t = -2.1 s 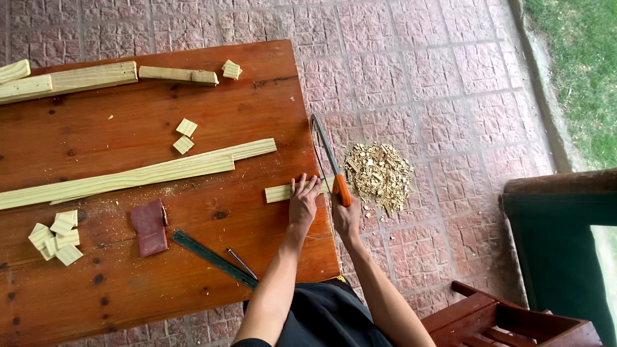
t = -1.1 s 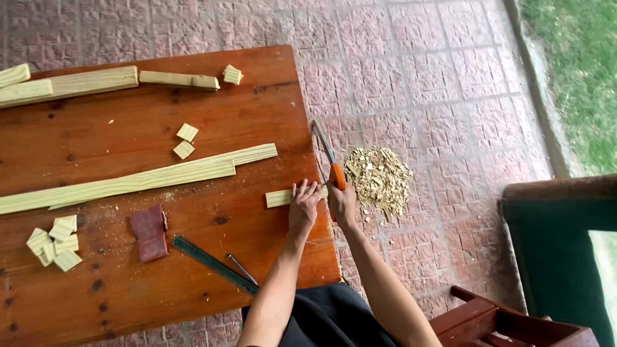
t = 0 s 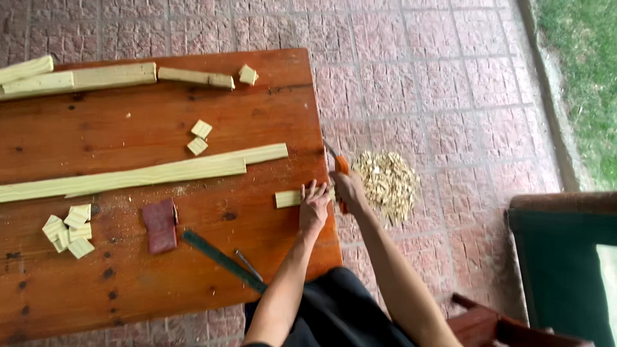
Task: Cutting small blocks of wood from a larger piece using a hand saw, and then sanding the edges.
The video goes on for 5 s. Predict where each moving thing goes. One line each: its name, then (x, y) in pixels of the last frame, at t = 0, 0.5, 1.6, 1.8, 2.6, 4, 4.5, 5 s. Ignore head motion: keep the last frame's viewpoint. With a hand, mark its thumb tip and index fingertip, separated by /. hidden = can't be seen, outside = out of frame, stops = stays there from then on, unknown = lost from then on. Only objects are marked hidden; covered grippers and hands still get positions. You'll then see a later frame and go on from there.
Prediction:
hacksaw with orange handle: (340, 166) (357, 173) (351, 172) (347, 167) (346, 166) (347, 166) (353, 169) (348, 168)
right hand: (333, 173)/(335, 180) (351, 181)/(355, 192) (345, 185)/(352, 196) (342, 181)/(345, 194) (340, 176)/(345, 185) (338, 174)/(343, 182) (347, 180)/(353, 191) (338, 177)/(345, 185)

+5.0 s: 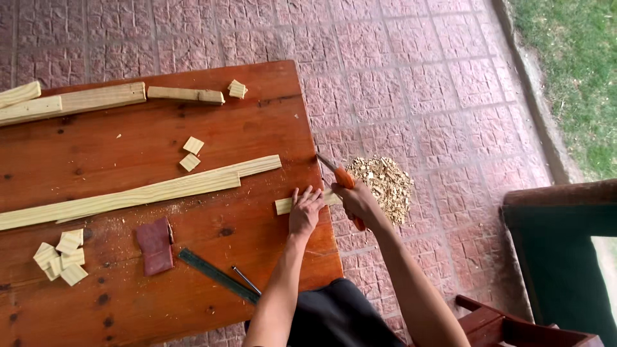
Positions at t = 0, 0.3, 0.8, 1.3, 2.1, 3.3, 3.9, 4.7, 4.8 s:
right hand: (334, 187)/(340, 194) (343, 188)/(349, 192) (326, 178)/(330, 187) (339, 179)/(340, 188) (343, 190)/(345, 198) (346, 184)/(349, 193) (341, 186)/(343, 199) (337, 183)/(340, 193) (339, 193)/(345, 207)

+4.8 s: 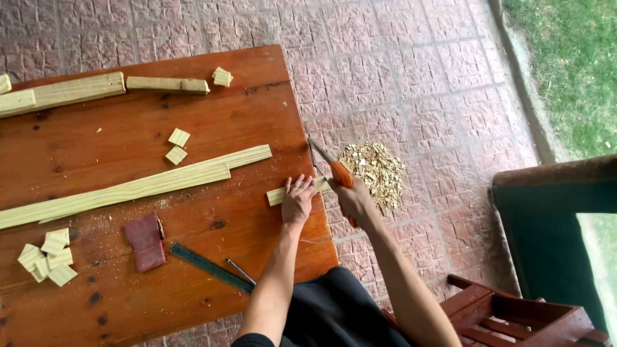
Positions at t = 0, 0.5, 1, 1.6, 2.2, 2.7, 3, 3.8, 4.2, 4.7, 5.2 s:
hacksaw with orange handle: (337, 171) (340, 181) (331, 164) (336, 166) (336, 169) (326, 160) (337, 166) (331, 163) (325, 161) stops
right hand: (331, 181)/(338, 195) (338, 200)/(339, 211) (327, 177)/(328, 184) (331, 180)/(335, 194) (332, 183)/(337, 198) (320, 172)/(325, 182) (335, 180)/(338, 192) (326, 178)/(332, 189) (321, 179)/(325, 187) (319, 176)/(325, 185) (322, 183)/(325, 190)

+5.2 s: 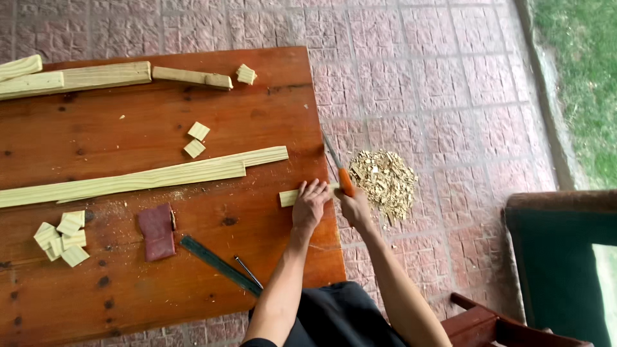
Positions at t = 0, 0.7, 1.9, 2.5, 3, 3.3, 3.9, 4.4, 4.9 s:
hacksaw with orange handle: (342, 173) (351, 175) (348, 175) (346, 170) (352, 175) (355, 169) (355, 180) (349, 179) (358, 178)
right hand: (338, 191)/(340, 199) (347, 190)/(350, 198) (342, 193)/(346, 202) (340, 179)/(342, 186) (346, 189)/(350, 201) (351, 179)/(355, 192) (347, 193)/(354, 209) (341, 197)/(347, 210) (353, 194)/(352, 201)

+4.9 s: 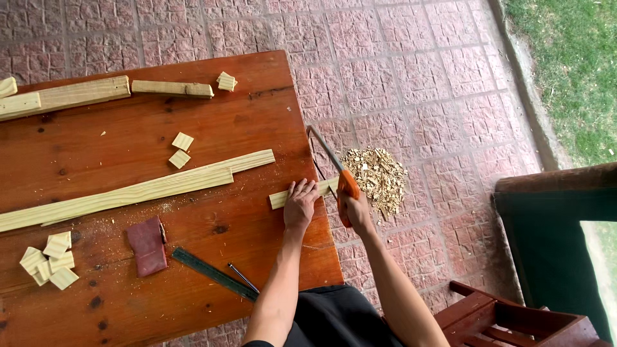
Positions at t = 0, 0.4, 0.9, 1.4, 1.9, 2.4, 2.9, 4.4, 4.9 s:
hacksaw with orange handle: (343, 174) (338, 173) (338, 171) (338, 169) (331, 169) (333, 172) (334, 169) (340, 177) (337, 176)
left hand: (319, 195)/(317, 185) (319, 194)/(317, 185) (320, 193)/(317, 183) (319, 194)/(316, 184) (319, 194)/(317, 185) (317, 195)/(316, 185) (320, 195)/(318, 185) (318, 195)/(316, 185) (324, 191)/(330, 183)
right hand: (340, 191)/(339, 198) (331, 184)/(338, 200) (334, 185)/(337, 193) (331, 182)/(336, 195) (325, 182)/(331, 192) (326, 184)/(331, 196) (329, 183)/(334, 194) (334, 192)/(342, 203) (332, 191)/(339, 203)

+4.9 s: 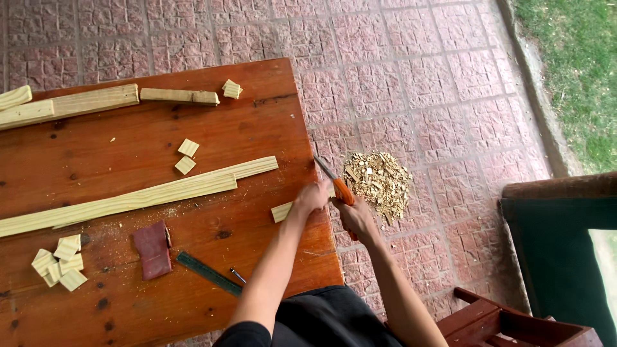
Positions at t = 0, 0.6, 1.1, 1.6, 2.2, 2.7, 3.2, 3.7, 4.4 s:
left hand: (327, 198)/(333, 190) (334, 199)/(332, 209) (326, 202)/(328, 214) (333, 202)/(328, 206) (333, 197)/(329, 199) stops
right hand: (334, 200)/(341, 212) (332, 201)/(337, 209) (332, 202)/(337, 212) (337, 204)/(342, 213) (335, 199)/(338, 209) (329, 198)/(336, 209) (337, 203)/(341, 212) (331, 195)/(333, 205) (327, 191)/(330, 202)

